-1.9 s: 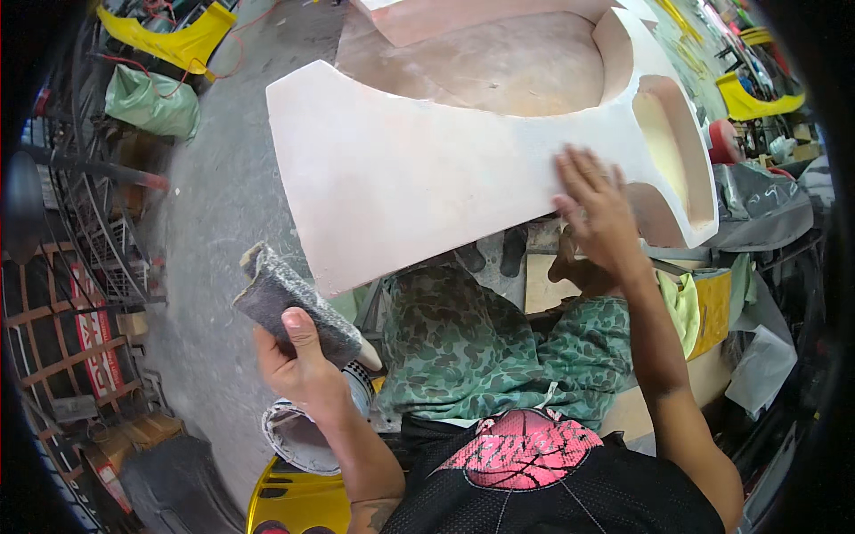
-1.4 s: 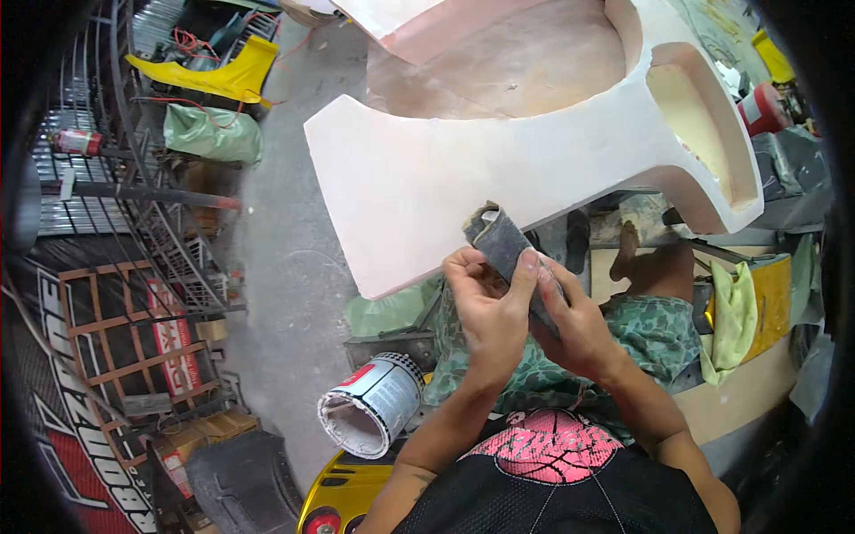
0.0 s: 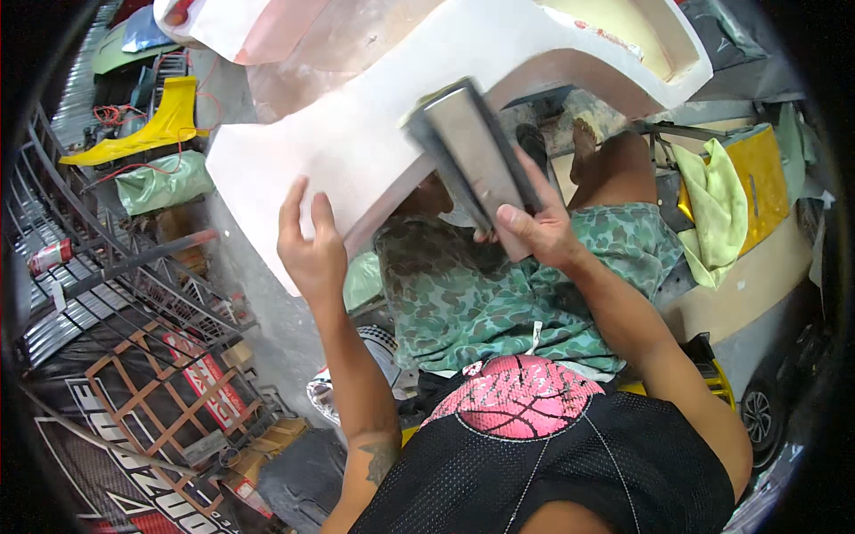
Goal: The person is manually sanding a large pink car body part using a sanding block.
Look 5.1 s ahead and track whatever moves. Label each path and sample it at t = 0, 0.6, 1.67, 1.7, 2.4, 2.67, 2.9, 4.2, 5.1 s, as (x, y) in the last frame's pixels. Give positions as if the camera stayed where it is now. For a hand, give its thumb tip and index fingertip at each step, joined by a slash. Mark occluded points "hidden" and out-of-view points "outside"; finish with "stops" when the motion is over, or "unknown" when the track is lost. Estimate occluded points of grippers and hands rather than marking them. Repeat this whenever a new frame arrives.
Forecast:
sanding block wrapped in grey sandpaper: (478, 163) (444, 241) (400, 91) (411, 100) (367, 71) (392, 97) (362, 105) (399, 110) (546, 138)
left hand: (330, 191)/(312, 177) (422, 262)/(371, 213) (382, 225)/(338, 169) (381, 226)/(338, 171) (380, 220)/(337, 167) (396, 213)/(345, 160) (330, 232)/(273, 200) (283, 232)/(259, 236) (361, 224)/(306, 219)
right hand: (502, 210)/(496, 146) (483, 265)/(450, 221) (448, 114)/(404, 90) (455, 129)/(413, 103) (391, 106)/(369, 77) (407, 132)/(383, 103) (390, 123)/(360, 103) (424, 128)/(384, 120) (540, 151)/(543, 137)

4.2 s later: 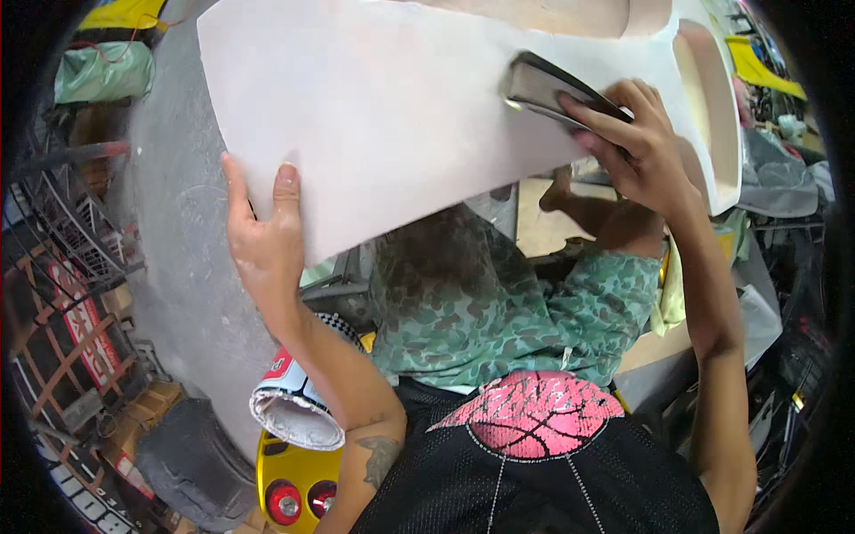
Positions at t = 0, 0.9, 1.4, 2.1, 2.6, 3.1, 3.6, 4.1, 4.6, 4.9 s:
sanding block wrapped in grey sandpaper: (568, 101) (628, 190) (633, 189) (624, 182) (621, 183) (700, 231) (705, 207) (737, 243) (743, 202) (738, 189)
large pink car body panel: (448, 107) (448, 107) (448, 107) (448, 107) (471, 84) (462, 76) (513, 87) (580, 113) (594, 102) (585, 89)
left hand: (283, 169)/(229, 165) (436, 200)/(340, 163) (525, 223)/(513, 153) (295, 261)/(275, 252) (219, 258)/(213, 244) (203, 234)/(233, 194) (224, 269)/(248, 244) (281, 274)/(295, 256) (456, 248)/(427, 196) (459, 199)/(438, 163)
right hand: (576, 133)/(549, 100) (623, 200)/(622, 186) (625, 202)/(621, 186) (618, 197)/(613, 182) (617, 197)/(613, 181) (705, 239)/(698, 218) (717, 215)/(711, 195) (751, 249)/(746, 227) (755, 207)/(748, 184) (750, 197)/(742, 178)

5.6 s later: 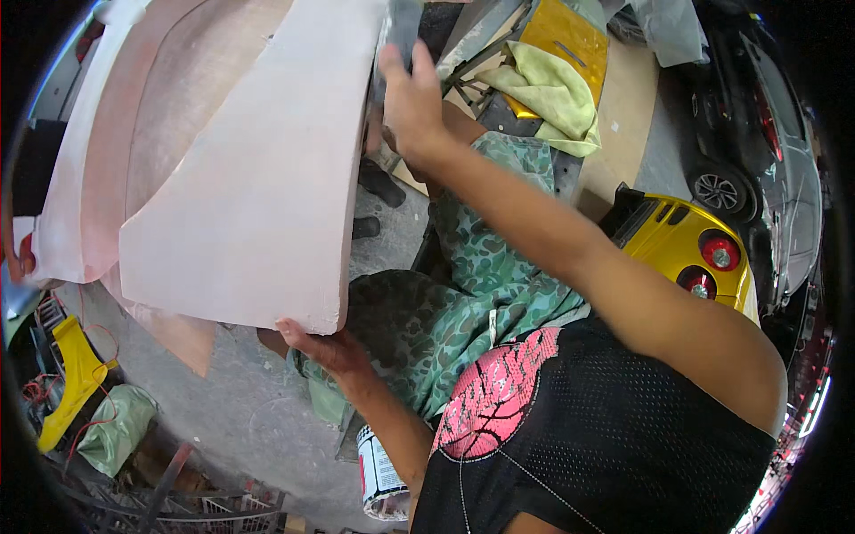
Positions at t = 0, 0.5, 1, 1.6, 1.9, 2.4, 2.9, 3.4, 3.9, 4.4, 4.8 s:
sanding block wrapped in grey sandpaper: (397, 47) (377, 147) (341, 290) (344, 294) (344, 283) (351, 214) (356, 304) (399, 98) (378, 69) (379, 111) (390, 47)
large pink car body panel: (307, 87) (274, 154) (268, 173) (261, 195) (259, 200) (258, 213) (271, 193) (269, 185) (284, 136) stops
right hand: (385, 60)/(386, 46) (353, 193)/(381, 149) (344, 319)/(354, 274) (351, 309)/(348, 275) (353, 310)/(347, 277) (381, 252)/(340, 226) (394, 294)/(348, 281) (414, 122)/(391, 85) (409, 101)/(380, 68) (414, 128)/(377, 101) (416, 81)/(391, 47)

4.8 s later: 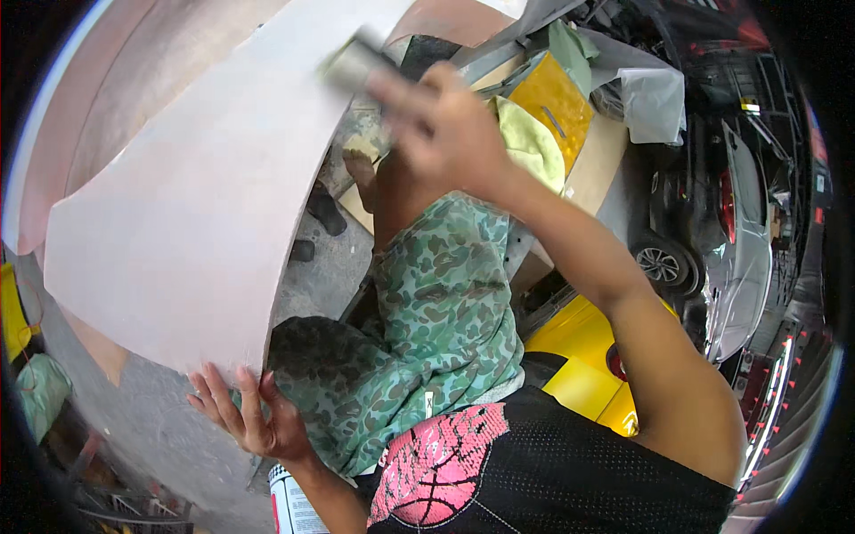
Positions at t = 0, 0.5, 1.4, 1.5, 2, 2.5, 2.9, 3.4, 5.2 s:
sanding block wrapped in grey sandpaper: (381, 80) (333, 168) (255, 346) (228, 364) (245, 351) (206, 368) (207, 366) (257, 368) (269, 356)
large pink car body panel: (251, 140) (251, 140) (260, 209) (253, 220) (262, 197) (273, 193) (285, 184) (257, 221) (251, 211)
left hand: (259, 376)/(244, 365) (253, 387)/(238, 379) (278, 331)/(197, 339) (272, 332)/(200, 337) (275, 348)/(198, 331) (258, 341)/(205, 317) (255, 337)/(218, 313) (248, 359)/(191, 329) (261, 350)/(189, 329)
right hand: (395, 124)/(382, 81) (363, 215)/(327, 170) (300, 363)/(249, 363) (286, 366)/(230, 371) (292, 361)/(227, 361) (252, 382)/(214, 373) (261, 371)/(203, 372) (286, 377)/(240, 374) (281, 373)/(254, 367)

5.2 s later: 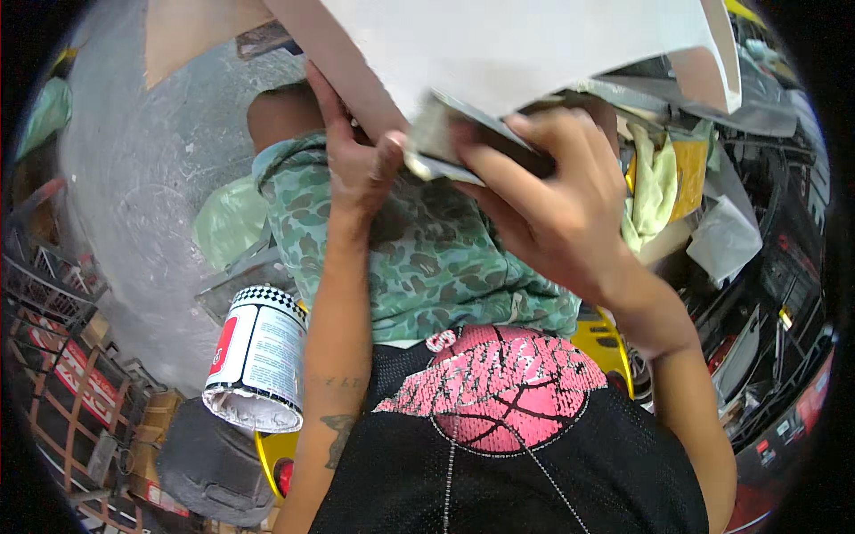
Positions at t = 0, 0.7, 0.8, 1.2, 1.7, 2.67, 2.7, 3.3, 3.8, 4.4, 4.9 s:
sanding block wrapped in grey sandpaper: (484, 147) (338, 55) (437, 130) (440, 122) (489, 149) (570, 202) (553, 207) (418, 284) (358, 167) (360, 184) (291, 110)
large pink car body panel: (528, 29) outside outside outside (553, 3) (501, 9) (501, 9) (501, 9) outside outside (459, 4)
left hand: (414, 142)/(315, 68) (398, 121)/(319, 80) (402, 132)/(310, 73) (403, 132)/(308, 72) (403, 112)/(314, 57) (334, 155)/(268, 130) (345, 179)/(277, 140) (320, 325)/(332, 192) (310, 112)/(305, 126) (295, 77)/(303, 127) (257, 40)/(267, 87)
right hand: (464, 176)/(457, 143) (362, 109)/(358, 79) (430, 160)/(434, 135) (432, 156)/(427, 122) (467, 171)/(466, 146) (584, 223)/(560, 182) (573, 235)/(540, 195) (395, 197)/(362, 196) (565, 10)/outside (558, 11)/(555, 1) (553, 10)/(548, 2)

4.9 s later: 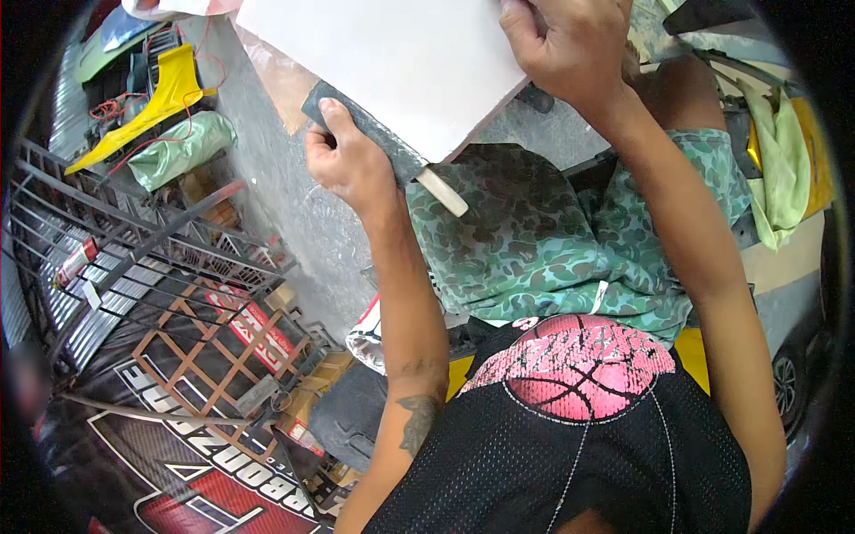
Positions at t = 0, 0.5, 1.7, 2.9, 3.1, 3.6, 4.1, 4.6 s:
sanding block wrapped in grey sandpaper: (379, 144) (431, 184) (372, 133) (384, 142) (414, 163) (342, 155) (384, 174) (406, 119)
large pink car body panel: (461, 27) (468, 15) (466, 34) (467, 35) (473, 31) outside outside outside
left hand: (334, 110)/(361, 131) (360, 130)/(384, 144) (318, 94)/(351, 103) (334, 100)/(362, 107) (335, 102)/(364, 111) (285, 124)/(300, 123) (335, 136)/(354, 151) (357, 78)/(373, 103)
right hand: outside outside outside (531, 6)/outside (538, 5)/outside (518, 1)/outside outside outside

